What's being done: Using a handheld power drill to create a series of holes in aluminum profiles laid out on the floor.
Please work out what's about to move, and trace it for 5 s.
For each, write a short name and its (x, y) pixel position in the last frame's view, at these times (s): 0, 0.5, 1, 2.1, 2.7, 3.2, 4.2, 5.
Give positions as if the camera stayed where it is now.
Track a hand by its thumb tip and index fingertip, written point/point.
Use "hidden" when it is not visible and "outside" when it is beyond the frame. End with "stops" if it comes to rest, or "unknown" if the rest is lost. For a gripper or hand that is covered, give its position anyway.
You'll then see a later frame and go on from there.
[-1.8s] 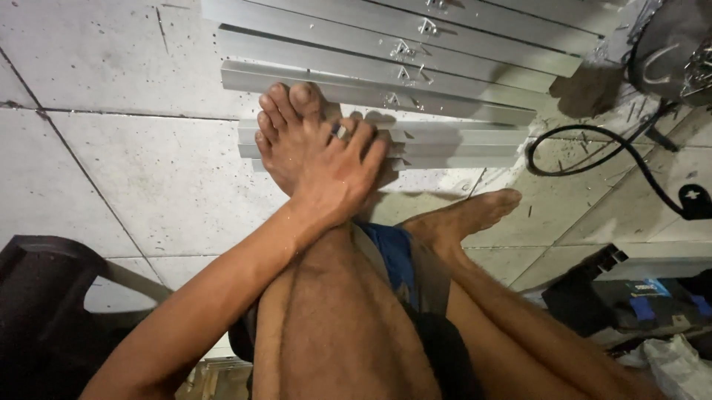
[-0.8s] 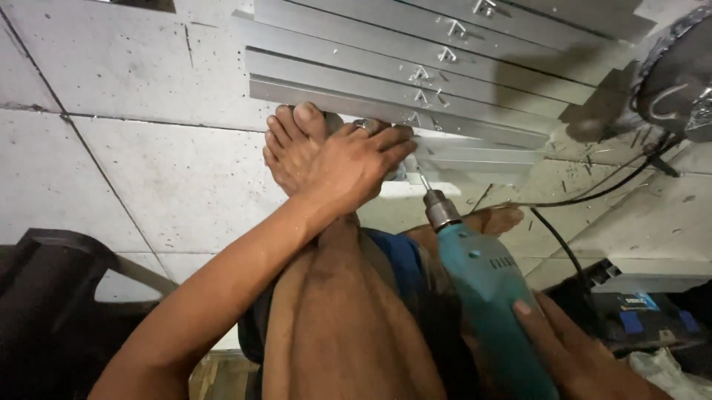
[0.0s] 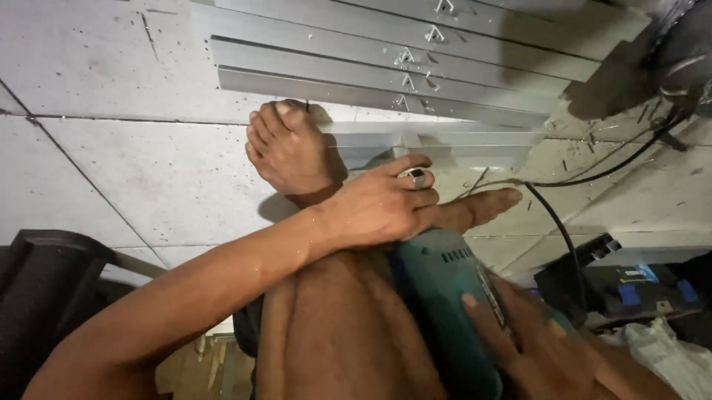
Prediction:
teal power drill: (447, 294) (453, 304) (472, 282) (460, 255) (439, 251) (432, 235) (441, 297) (444, 287)
aluminum profile with bracket: (406, 136) (406, 136) (412, 128) (406, 119) (404, 120) (399, 112) (397, 122) (386, 108)
left hand: (426, 215)/(427, 208) (429, 227)/(426, 220) (388, 157)/(395, 117) (375, 132)/(398, 110) (379, 137)/(392, 110) (377, 134)/(388, 109) (366, 108)/(364, 85) (380, 141)/(378, 122)
right hand: (493, 356)/(464, 302) (480, 354)/(468, 307) (506, 374)/(500, 293) (473, 344)/(486, 257) (482, 290)/(438, 255) (468, 278)/(432, 234) (474, 323)/(464, 281) (480, 351)/(446, 294)

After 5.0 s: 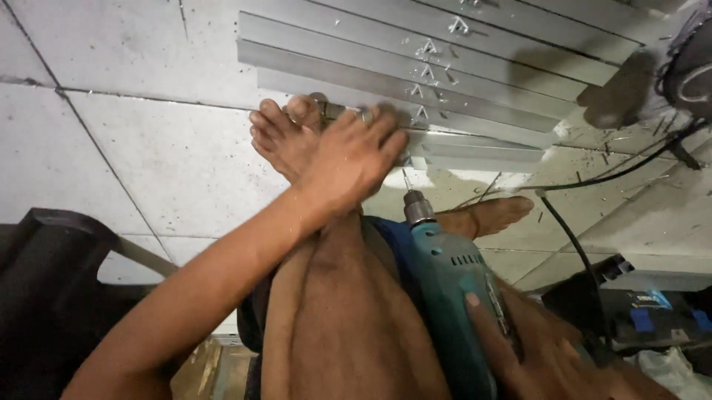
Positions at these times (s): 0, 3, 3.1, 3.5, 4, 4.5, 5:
teal power drill: (458, 294) (468, 294) (475, 286) (477, 282) (476, 280) (478, 281) (469, 262)
left hand: (399, 150)/(398, 131) (315, 154)/(328, 157) (382, 160)/(381, 138) (400, 158)/(402, 140) (386, 152)/(387, 140) (387, 161)/(386, 151) (384, 162)/(376, 154)
right hand: (493, 361)/(462, 301) (509, 346)/(488, 295) (503, 358)/(505, 292) (502, 373)/(504, 285) (494, 363)/(508, 278) (491, 365)/(498, 277) (509, 356)/(489, 250)

